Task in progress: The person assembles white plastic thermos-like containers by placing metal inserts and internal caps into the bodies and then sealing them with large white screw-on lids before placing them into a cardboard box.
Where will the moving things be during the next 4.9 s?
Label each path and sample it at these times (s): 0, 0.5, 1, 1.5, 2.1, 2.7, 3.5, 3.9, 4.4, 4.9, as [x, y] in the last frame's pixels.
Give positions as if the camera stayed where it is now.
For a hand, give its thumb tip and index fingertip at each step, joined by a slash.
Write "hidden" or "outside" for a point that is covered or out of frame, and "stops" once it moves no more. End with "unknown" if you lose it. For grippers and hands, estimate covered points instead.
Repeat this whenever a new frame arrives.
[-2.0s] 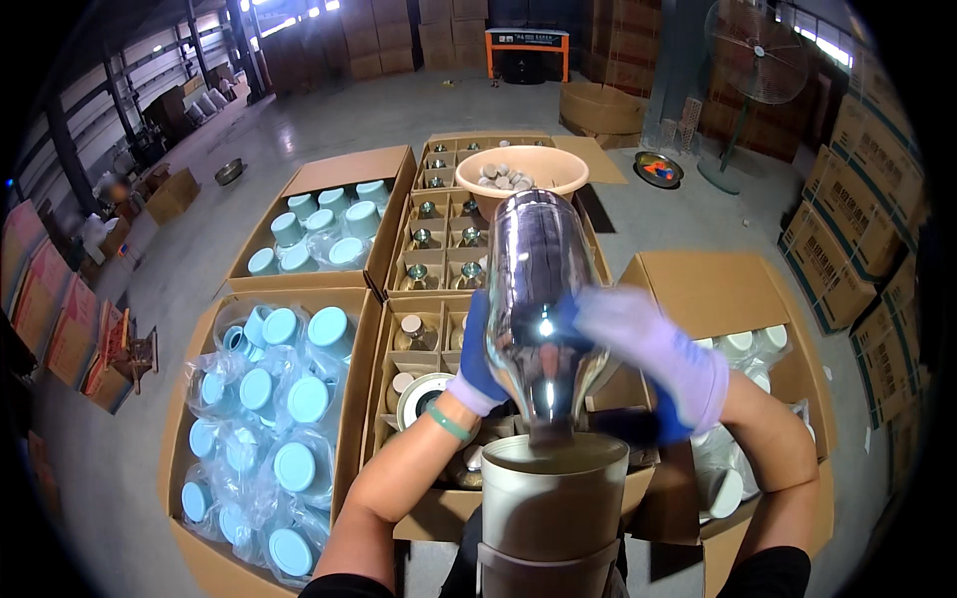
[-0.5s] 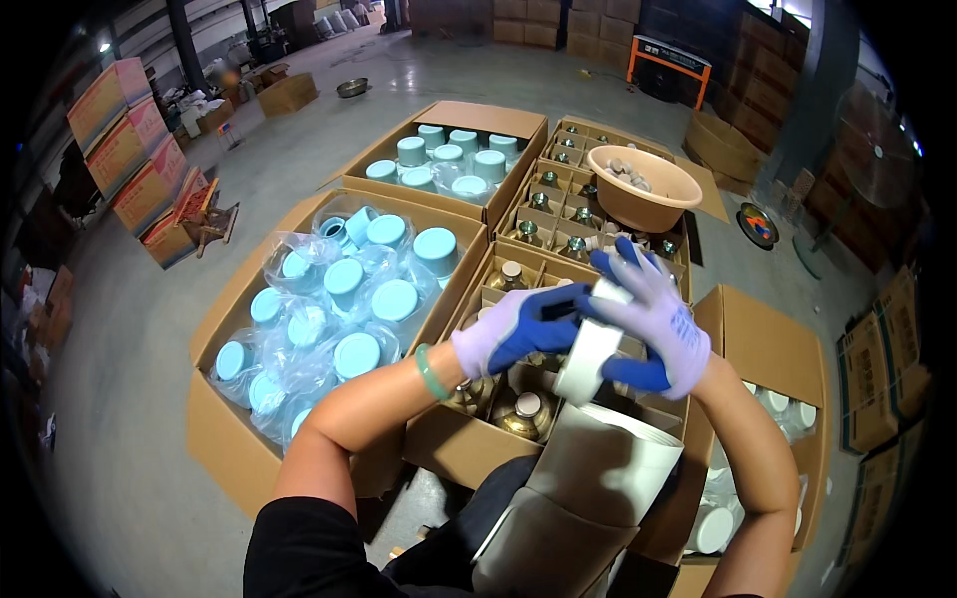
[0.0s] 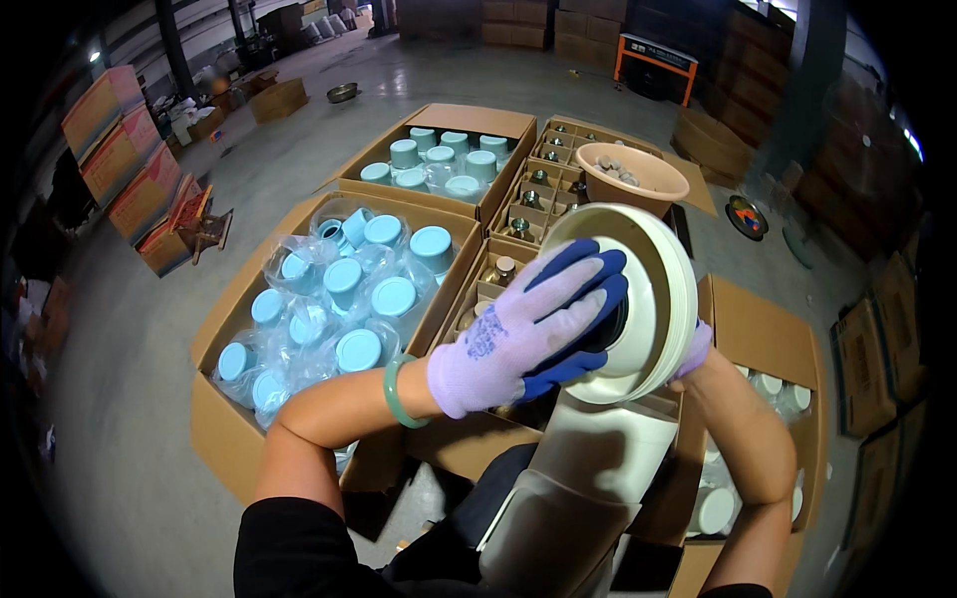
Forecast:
white thermos body: [583, 493] [583, 493] [583, 493] [571, 495] [571, 493] [574, 494] [603, 500] [597, 489] [604, 483] [605, 485]
white round screw-on lid: [628, 305] [644, 265] [676, 307] [642, 385] [634, 389] [634, 397] [667, 414] [638, 401] [644, 395] [647, 398]
left hand: [594, 353]/[624, 278] [625, 275]/[627, 230] [640, 336]/[678, 295] [596, 347]/[615, 333] [583, 368]/[600, 362] [571, 347]/[599, 361] [644, 427]/[666, 385] [575, 359]/[590, 354] [584, 340]/[608, 351] [596, 359]/[616, 375]
right hand: [603, 321]/[595, 235] [624, 348]/[665, 219] [716, 270]/[677, 253] [676, 414]/[662, 376] [669, 414]/[649, 381] [680, 427]/[664, 374] [647, 405]/[632, 383] [665, 419]/[662, 397] [678, 407]/[670, 377] [665, 411]/[652, 394]

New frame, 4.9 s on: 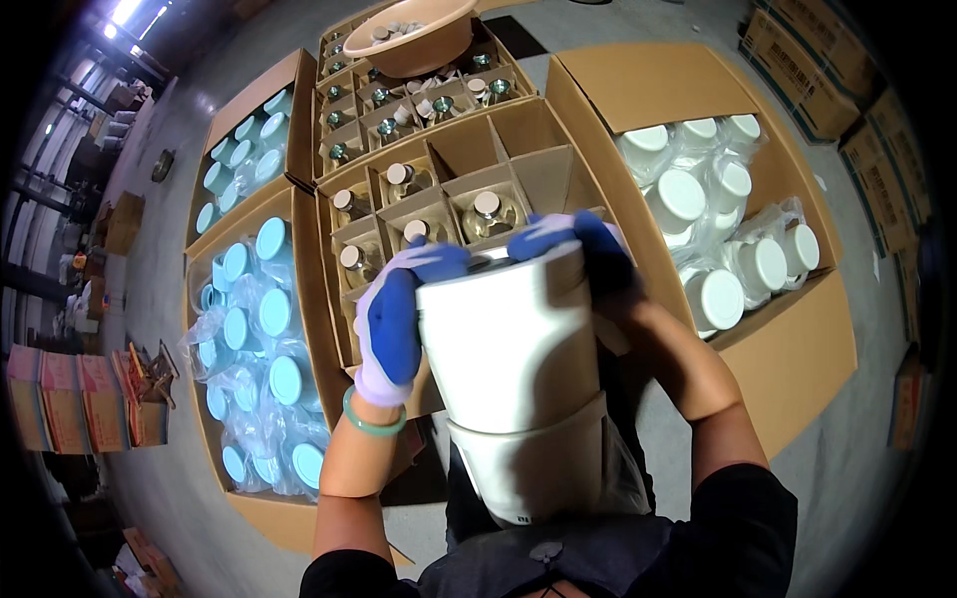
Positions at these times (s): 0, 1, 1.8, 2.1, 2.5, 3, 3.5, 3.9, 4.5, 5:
white thermos body: [517, 404] [519, 407] [504, 408] [506, 413] [508, 455] [555, 456] [605, 480] [492, 509] [533, 442] [533, 442]
white round screw-on lid: [499, 269] [495, 283] [481, 286] [492, 298] [498, 348] [561, 346] [700, 365] [432, 442] [527, 332] [527, 332]
clear plastic bag: [625, 471] [625, 471] [625, 471] [625, 471] [625, 471] [625, 471] [625, 471] [625, 471] [556, 180] [521, 246]
left hand: [399, 272]/[453, 261] [363, 284]/[424, 239] [384, 269]/[445, 248] [369, 276]/[433, 272] [364, 315]/[447, 335] [475, 398]/[487, 386] [614, 516]/[634, 493] [294, 453]/[348, 451] [398, 288]/[395, 249] [417, 320]/[421, 297]
right hand: [548, 260]/[517, 249] [563, 283]/[526, 234] [534, 296]/[499, 248] [545, 280]/[503, 260] [557, 311]/[495, 294] [546, 386]/[532, 341] [640, 379]/[647, 336] [645, 445]/[613, 391] [572, 99]/[562, 81] [641, 271]/[637, 262]

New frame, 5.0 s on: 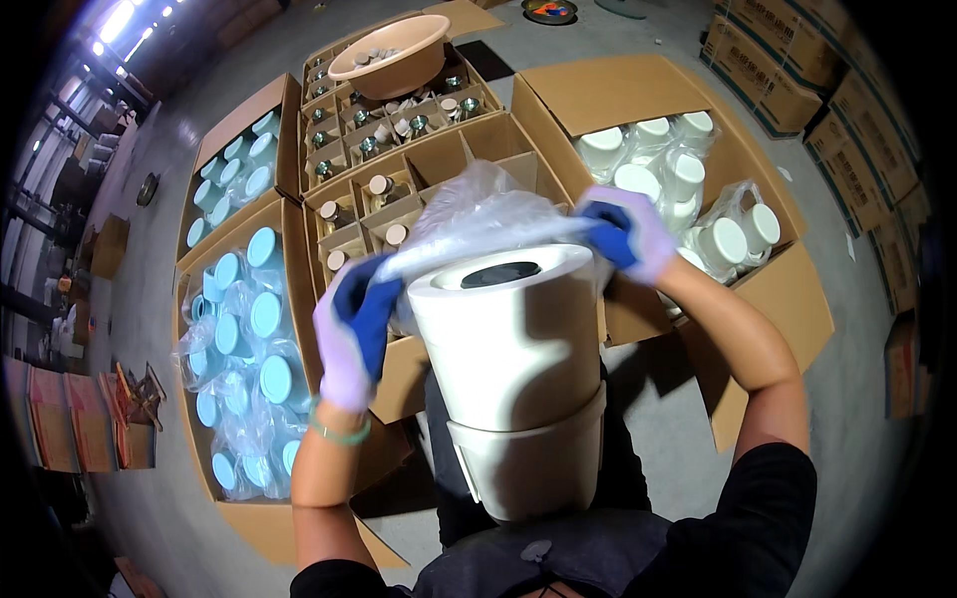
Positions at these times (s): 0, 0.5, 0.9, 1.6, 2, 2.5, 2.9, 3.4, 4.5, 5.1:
white thermos body: [517, 401] [507, 387] [474, 448] [483, 474] [596, 472] [781, 150] [742, 141] [728, 177] stops
white round screw-on lid: [501, 278] [493, 255] [466, 356] hidden hidden hidden hidden hidden hidden hidden
clear plastic bag: [486, 221] [481, 294] [487, 398] [552, 438] [595, 481] [800, 220] [739, 161] [702, 190] stops
white thermos body: [682, 176] [682, 176] [682, 176] [682, 176] [682, 176] [682, 176] [682, 176] [682, 176] [617, 350] [415, 331]
clear plastic bag: hidden [678, 207] [678, 207] [678, 207] [678, 207] [678, 207] [678, 207] [678, 207] [678, 262] [358, 314]
left hand: [399, 286]/[402, 267] [481, 516]/[474, 487] [466, 559]/[412, 536] [446, 308]/[415, 150] [645, 257]/[594, 109] [400, 349]/[347, 250] [344, 351]/[327, 300] [387, 340]/[379, 292] [760, 9]/outside [232, 488]/[236, 410]
right hand: [593, 236]/[590, 230] [614, 473]/[596, 467] [540, 484]/[526, 445] [581, 439]/[600, 425] [579, 420]/[595, 331] [827, 167]/[826, 152] [758, 159]/[756, 159] [694, 164]/[711, 148] unknown

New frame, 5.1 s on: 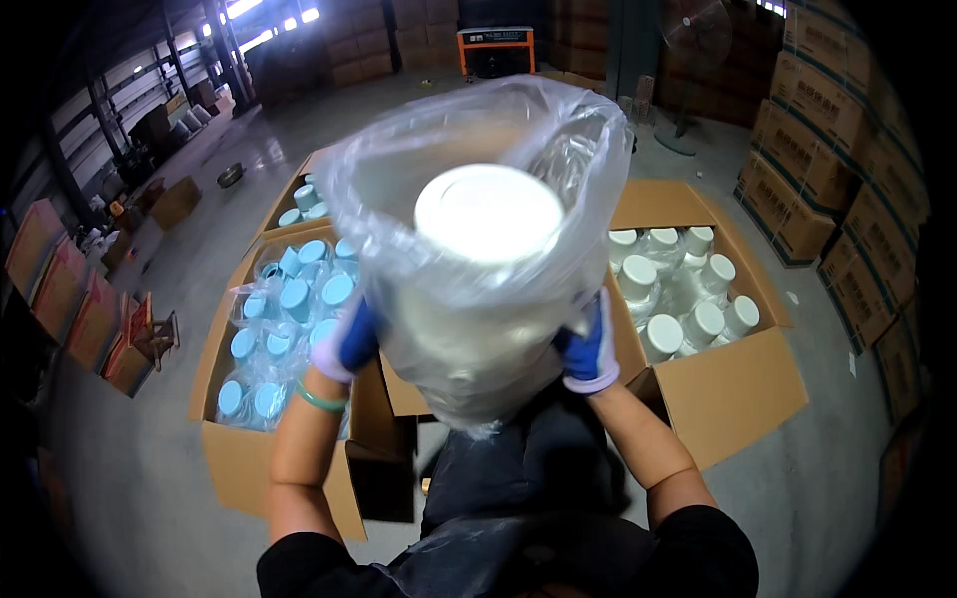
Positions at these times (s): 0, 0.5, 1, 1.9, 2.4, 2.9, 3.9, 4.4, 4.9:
white thermos body: [481, 284] [545, 294] [505, 351] [530, 372] [530, 378] [540, 375] [541, 392] stops
clear plastic bag: [478, 224] [490, 397] [448, 241] [512, 254] [596, 420] stops
white round screw-on lid: hidden hidden [464, 263] [519, 262] [524, 262] [525, 259] [458, 214] [411, 294] [411, 294]
shiny silver thermos liner: [515, 271] [515, 271] [515, 271] [515, 271] [515, 271] hidden hidden [509, 273] [499, 200]
left hand: [347, 289]/[385, 249] [454, 386]/[452, 358] [415, 235]/[444, 232] [476, 232]/[484, 229] [480, 266]/[493, 262] [485, 259]/[477, 214] [433, 191]/[438, 182] [457, 258]/[457, 258] [485, 205]/[503, 197]
right hand: [535, 330]/[567, 279] [643, 300]/[643, 192] [578, 491]/[568, 456] [561, 372]/[553, 355] [599, 290]/[590, 251] [550, 270]/[536, 229] [541, 200]/[523, 202] [514, 278]/[512, 252] [547, 189]/[529, 132]

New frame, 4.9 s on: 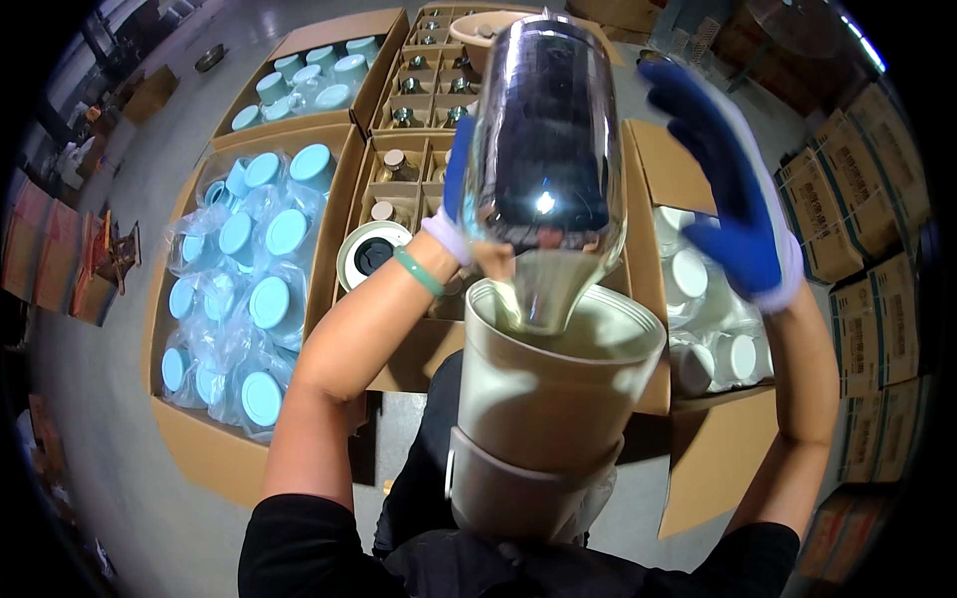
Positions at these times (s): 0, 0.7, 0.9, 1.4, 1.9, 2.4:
white thermos body: [546, 419] [571, 417] [554, 421] [537, 445] stops
white round screw-on lid: [374, 256] [374, 256] [370, 270] [381, 260] outside hidden
shiny silver thermos liner: [544, 164] [579, 307] [553, 301] hidden hidden hidden
left hand: [515, 161]/[543, 144] [531, 237]/[558, 221] [398, 252]/[394, 214] [443, 238]/[458, 148] [497, 502]/outside [671, 233]/outside
right hand: [674, 224]/[668, 75] [624, 379]/[568, 313] [605, 363]/[552, 317] [473, 327]/[360, 160] [556, 377]/[577, 118] [841, 454]/[800, 26]

